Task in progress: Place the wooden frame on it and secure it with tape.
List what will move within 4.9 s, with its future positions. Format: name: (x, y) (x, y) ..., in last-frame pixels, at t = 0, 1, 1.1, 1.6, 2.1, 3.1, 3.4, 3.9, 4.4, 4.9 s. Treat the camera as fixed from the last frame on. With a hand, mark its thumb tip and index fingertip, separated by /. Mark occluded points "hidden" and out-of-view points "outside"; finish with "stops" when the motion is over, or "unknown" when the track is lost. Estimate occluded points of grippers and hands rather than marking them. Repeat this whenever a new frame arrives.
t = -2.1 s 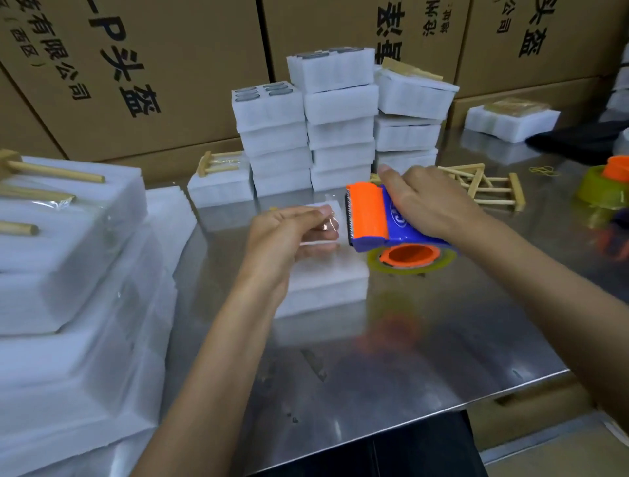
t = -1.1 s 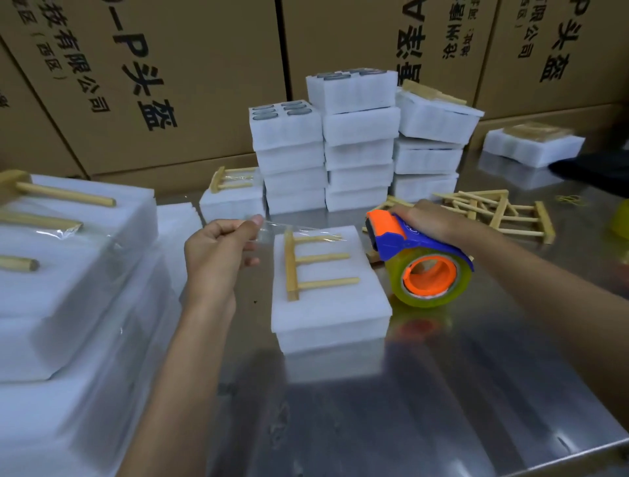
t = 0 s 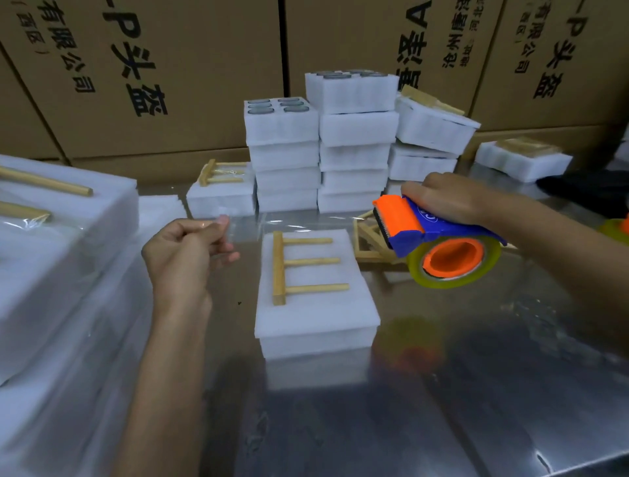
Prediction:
orange and blue tape dispenser: (435, 239) (415, 267) (414, 267) (415, 269) (457, 271) (473, 261) (474, 261) (473, 264) (472, 272) (466, 274)
left hand: (222, 220)/(214, 226) (244, 290)/(245, 300) (247, 285)/(249, 290) (322, 221)/(324, 204) (332, 242)/(325, 224) (339, 243)/(333, 229) stops
right hand: (398, 186)/(414, 207) (373, 219)/(397, 236) (372, 220)/(396, 238) (376, 219)/(397, 241) (419, 222)/(427, 237) (445, 208)/(446, 236) (450, 208)/(449, 238) (442, 211)/(448, 240) (440, 224)/(467, 249) (423, 227)/(449, 241)

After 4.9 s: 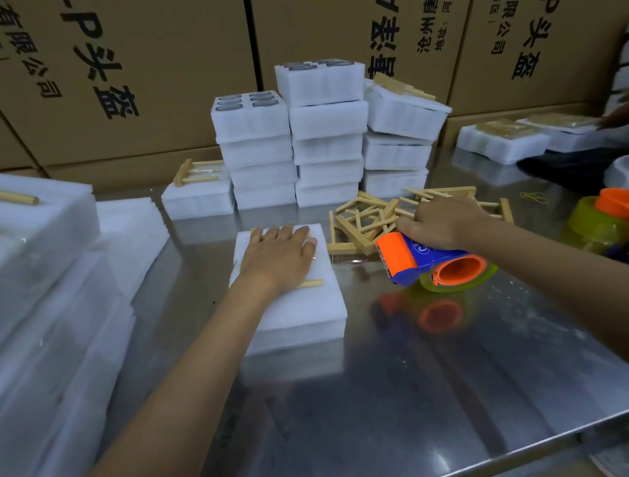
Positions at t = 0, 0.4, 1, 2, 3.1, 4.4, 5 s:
orange and blue tape dispenser: (434, 261) (415, 270) (441, 266) (423, 269) (454, 284) stops
white foam box with lid: (295, 297) (295, 297) (295, 297) (295, 297) (295, 297) (252, 240) (263, 247)
wooden frame with three pegs: (309, 282) (309, 282) (309, 282) (309, 282) (309, 282) (234, 229) (253, 230)
left hand: (307, 239)/(304, 225) (325, 235)/(327, 226) (350, 244)/(348, 262) (363, 248)/(361, 258) (364, 241)/(369, 249) (202, 229)/(233, 226) (206, 245)/(237, 239)
right hand: (393, 216)/(420, 229) (376, 225)/(408, 236) (398, 217)/(419, 227) (405, 230)/(412, 240) (369, 253)/(385, 239) (299, 227)/(292, 227) (300, 228)/(273, 231)

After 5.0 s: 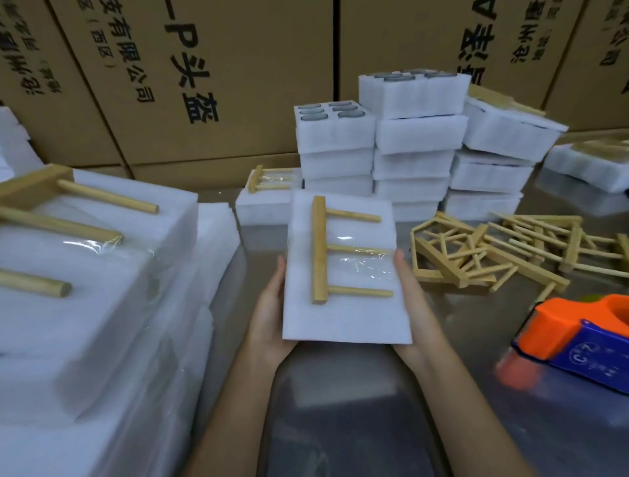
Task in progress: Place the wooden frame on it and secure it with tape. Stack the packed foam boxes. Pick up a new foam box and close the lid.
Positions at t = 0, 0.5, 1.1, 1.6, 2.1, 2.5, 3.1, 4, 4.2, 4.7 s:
white foam box with lid: (346, 268) (351, 256) (306, 156) (258, 146) (285, 173) (269, 170) stops
wooden frame with three pegs: (341, 250) (353, 230) (264, 150) (243, 126) (276, 144) (271, 145) stops
white foam box holding six cups: (334, 126) (334, 126) (334, 126) (334, 126) (334, 126) (344, 124) (338, 134) (347, 282) stops
left hand: (289, 259)/(320, 256) (275, 247)/(314, 241) (271, 204)/(273, 198) (254, 141)/(238, 152) (275, 148)/(235, 133) (329, 143)/(313, 118) (334, 217)/(312, 209) (303, 269)/(288, 246) (263, 225)/(232, 209) (240, 247)/(211, 229)
right hand: (395, 253)/(361, 252) (395, 252)/(367, 243) (394, 248)/(359, 249) (387, 248)/(356, 250) (387, 252)/(358, 251) (384, 252)/(358, 252) (395, 247)/(368, 249) (377, 282)/(379, 259) (377, 281)/(381, 259) (375, 287)/(377, 260)

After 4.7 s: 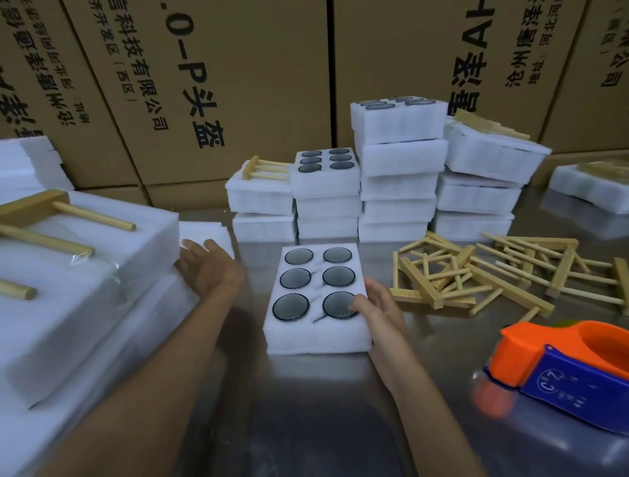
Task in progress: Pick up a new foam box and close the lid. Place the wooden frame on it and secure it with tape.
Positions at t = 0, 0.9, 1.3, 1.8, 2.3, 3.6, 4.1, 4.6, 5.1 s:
orange and blue tape dispenser: (564, 369) (564, 369) (564, 369) (564, 369) (564, 369) (564, 369) (564, 369) (553, 354) (465, 320)
white foam box holding six cups: (316, 298) (327, 312) (319, 323) (324, 318) (312, 317) (327, 336) (346, 367) stops
thin white foam lid sheet: (204, 241) (294, 267) (315, 283) (320, 283) (311, 283) (326, 301) (351, 332) stops
wooden frame with three pegs: (435, 277) (435, 277) (434, 276) (433, 254) (312, 278) (340, 317) stops
left hand: (229, 263)/(204, 245) (329, 262)/(342, 240) (306, 277)/(307, 262) (299, 286)/(292, 270) (301, 276)/(295, 268) (294, 295)/(312, 296) (297, 318)/(308, 313) (383, 314)/(392, 279) (397, 304)/(411, 297)
right hand: (347, 305)/(351, 278) (351, 295)/(352, 278) (406, 296)/(407, 270) (427, 272)/(431, 255) (331, 283)/(339, 264) (377, 308)/(359, 307) (459, 329)/(446, 322) (614, 307)/(595, 335) (505, 255)/(511, 313)

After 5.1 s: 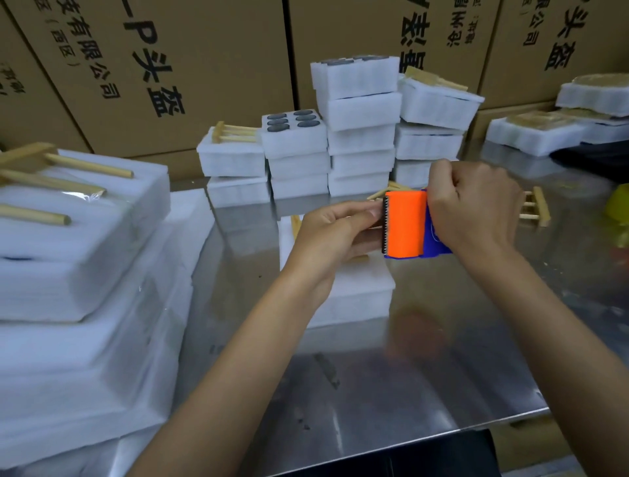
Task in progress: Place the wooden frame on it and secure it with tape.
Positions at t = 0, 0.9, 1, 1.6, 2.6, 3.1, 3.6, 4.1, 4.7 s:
orange and blue tape dispenser: (425, 224) (426, 207) (419, 214) (418, 243) (448, 239) (483, 239) (477, 238) (466, 241) (472, 235)
left hand: (374, 215)/(384, 209) (229, 232)/(226, 233) (239, 251)/(233, 253) (274, 266)/(254, 244) (343, 219)/(329, 205) (353, 202)/(341, 173) (410, 220)/(402, 236) (407, 234)/(402, 239) (408, 215)/(406, 224)
right hand: (450, 166)/(456, 206) (387, 157)/(412, 172) (379, 169)/(401, 178) (377, 198)/(403, 215) (406, 194)/(416, 208) (448, 191)/(466, 209) (452, 189)/(472, 211) (430, 202)/(447, 220) (447, 192)/(459, 213)

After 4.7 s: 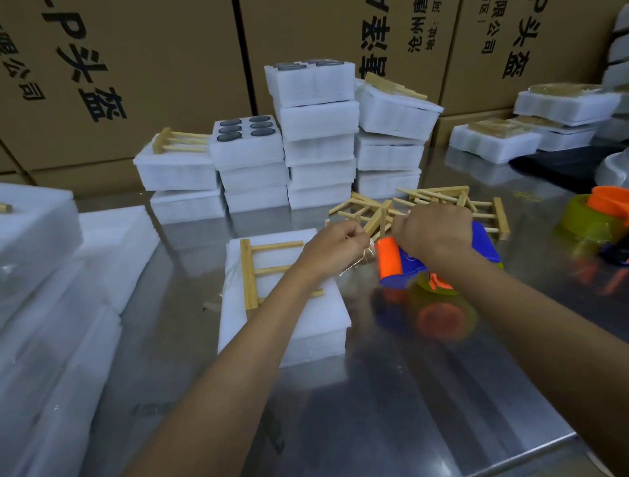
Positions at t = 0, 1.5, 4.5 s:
orange and blue tape dispenser: (432, 258) (445, 287) (445, 287)
white foam box holding six cups: (290, 317) (290, 317) (226, 269)
thin white foam lid sheet: (281, 287) (281, 287) (218, 250)
wooden frame with three pegs: (265, 272) (265, 272) (219, 233)
left hand: (364, 238)/(363, 248) (346, 233)/(360, 236) (166, 259)/(199, 250)
right hand: (406, 210)/(419, 233) (363, 237)/(363, 240) (255, 254)/(249, 259)

